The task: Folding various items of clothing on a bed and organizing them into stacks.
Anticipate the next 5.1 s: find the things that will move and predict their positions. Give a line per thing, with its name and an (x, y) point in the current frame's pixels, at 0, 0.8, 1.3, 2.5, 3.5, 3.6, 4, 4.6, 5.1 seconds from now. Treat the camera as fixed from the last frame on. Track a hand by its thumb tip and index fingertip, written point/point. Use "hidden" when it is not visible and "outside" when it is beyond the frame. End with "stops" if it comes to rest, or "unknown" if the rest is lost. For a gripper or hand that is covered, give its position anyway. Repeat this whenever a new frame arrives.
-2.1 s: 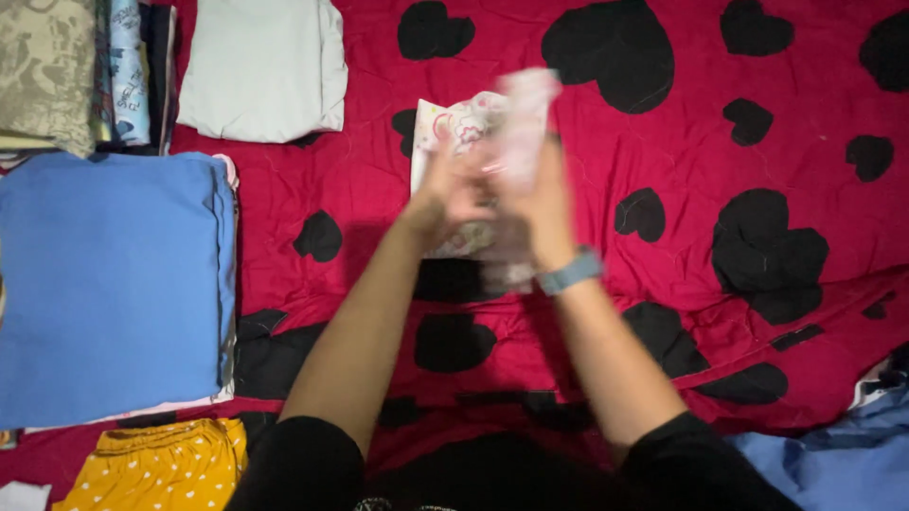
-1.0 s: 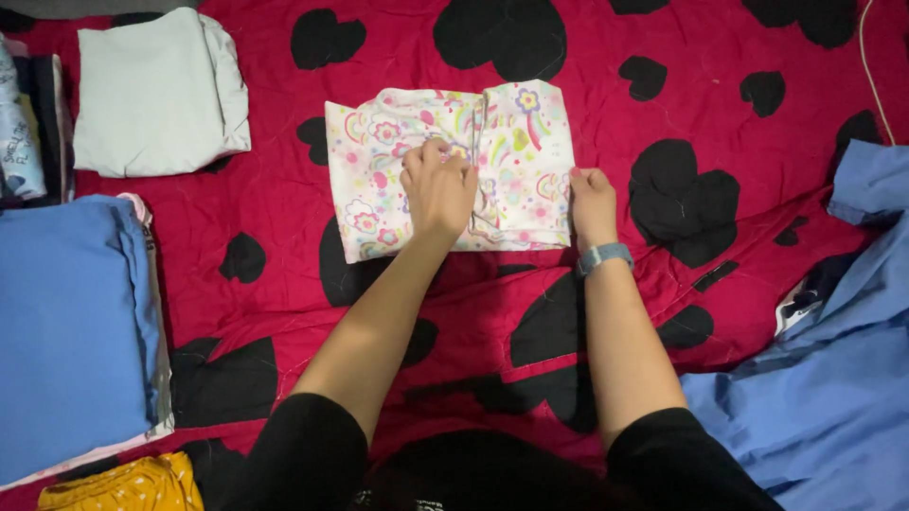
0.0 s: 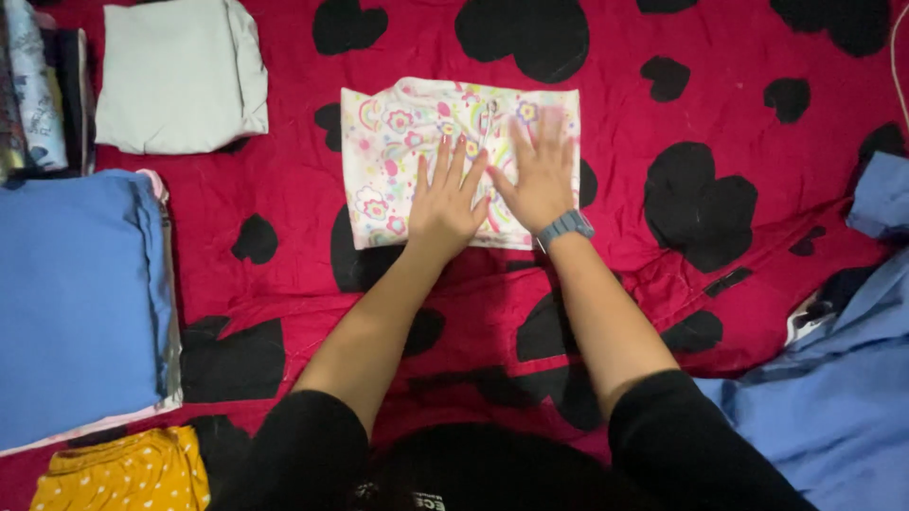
floral rainbow print garment: (462, 165) (431, 159) (407, 181) (135, 508) (116, 493) (119, 472) hidden hidden hidden
left hand: (488, 201)/(484, 152) (415, 105)/(426, 106) (370, 168)/(349, 175) (59, 433)/(58, 424) (187, 424)/(149, 407) (198, 416)/(166, 396) (395, 298)/(392, 289) (666, 411)/(690, 400) (658, 390)/(670, 375)
right hand: (494, 174)/(525, 122) (421, 218)/(428, 144) (382, 178)/(385, 121) (144, 498)/(111, 469) (231, 463)/(228, 447) (289, 431)/(275, 422) (751, 282)/(742, 267) outside outside

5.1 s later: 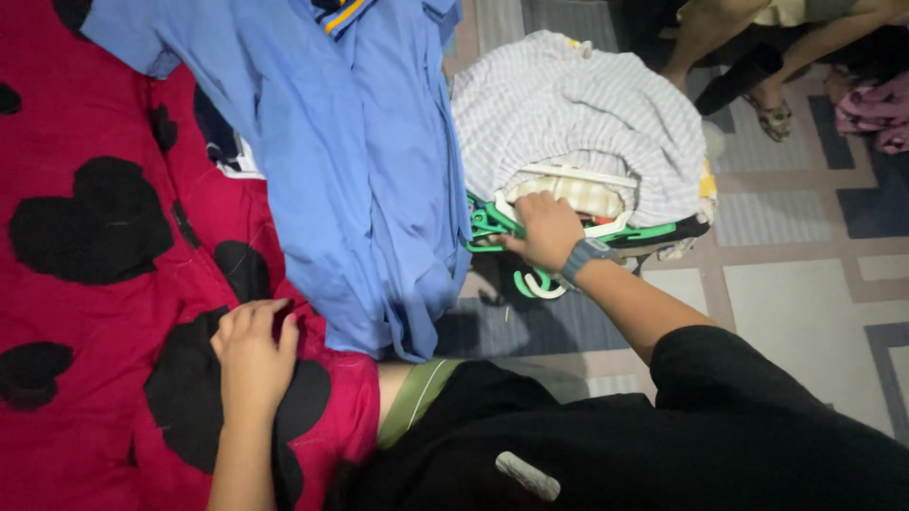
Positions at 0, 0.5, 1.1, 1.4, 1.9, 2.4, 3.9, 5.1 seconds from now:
plaid shorts with blue cuffs: (582, 128) (546, 127) (101, 485) outside (173, 429) outside outside (170, 456)
white plastic hanger: (561, 220) (449, 203) outside outside outside outside outside hidden
left hand: (291, 318)/(281, 301) (299, 282)/(247, 243) outside outside outside outside outside outside
right hand: (505, 239)/(521, 214) (425, 207)/(429, 170) outside outside outside outside outside outside

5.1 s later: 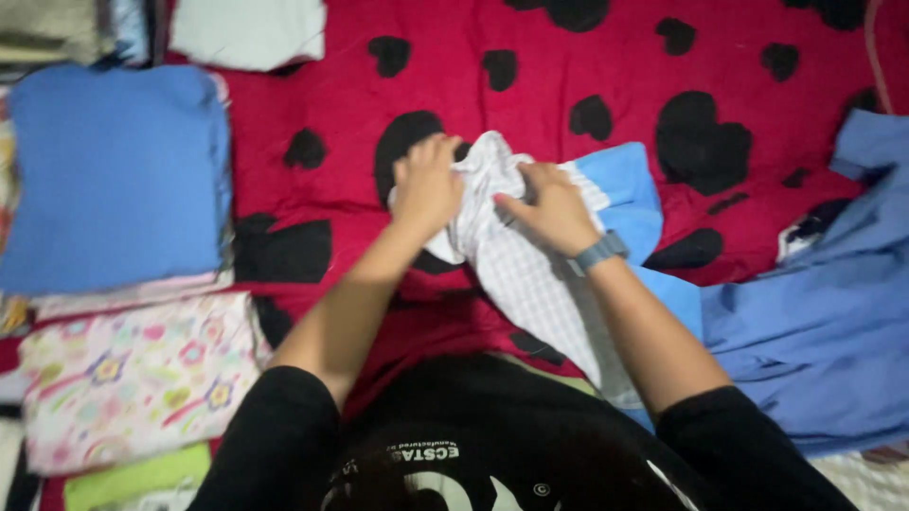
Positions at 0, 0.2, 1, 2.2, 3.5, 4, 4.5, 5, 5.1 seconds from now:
plaid shorts with blue cuffs: (547, 270) (547, 263) outside (442, 178) outside outside (444, 117) stops
left hand: (460, 180)/(457, 146) (474, 199)/(472, 169) outside (350, 203)/(354, 197) outside outside (276, 142)/(248, 144) (380, 190)/(380, 169) (450, 221)/(471, 206)
right hand: (499, 200)/(522, 162) (516, 191)/(525, 181) (861, 106)/outside (460, 153)/(486, 155) outside (641, 91)/(649, 83) (591, 167)/(623, 153) (602, 139)/(617, 130) (596, 134)/(608, 121)

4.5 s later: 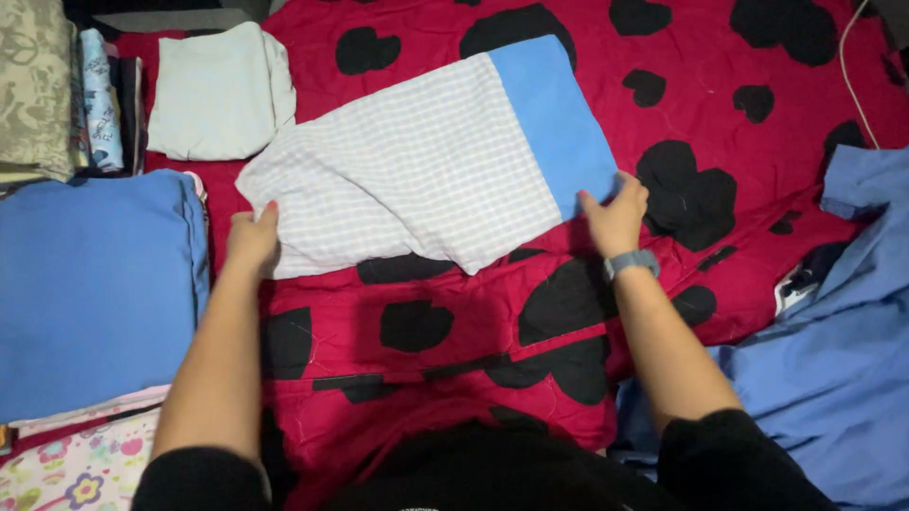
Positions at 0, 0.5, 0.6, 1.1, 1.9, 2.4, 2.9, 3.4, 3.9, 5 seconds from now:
plaid shorts with blue cuffs: (433, 163) (426, 167) (429, 168) (437, 189) (418, 173) (418, 180) (344, 185) (348, 195) (343, 204) (146, 255)
left hand: (276, 207)/(249, 212) (376, 241)/(374, 221) (447, 264)/(466, 248) (457, 269)/(470, 260) (437, 196)/(429, 174) (451, 217)/(455, 204) (258, 194)/(320, 195) (277, 247)/(252, 230) (273, 242)/(251, 249) (22, 149)/outside
right hand: (581, 194)/(611, 177) (589, 166)/(602, 156) (582, 162)/(592, 148) (620, 203)/(627, 172) (604, 196)/(601, 189) (590, 171)/(600, 170) (310, 263)/(287, 207) (419, 258)/(384, 216) (440, 274)/(413, 241) (167, 189)/(170, 161)

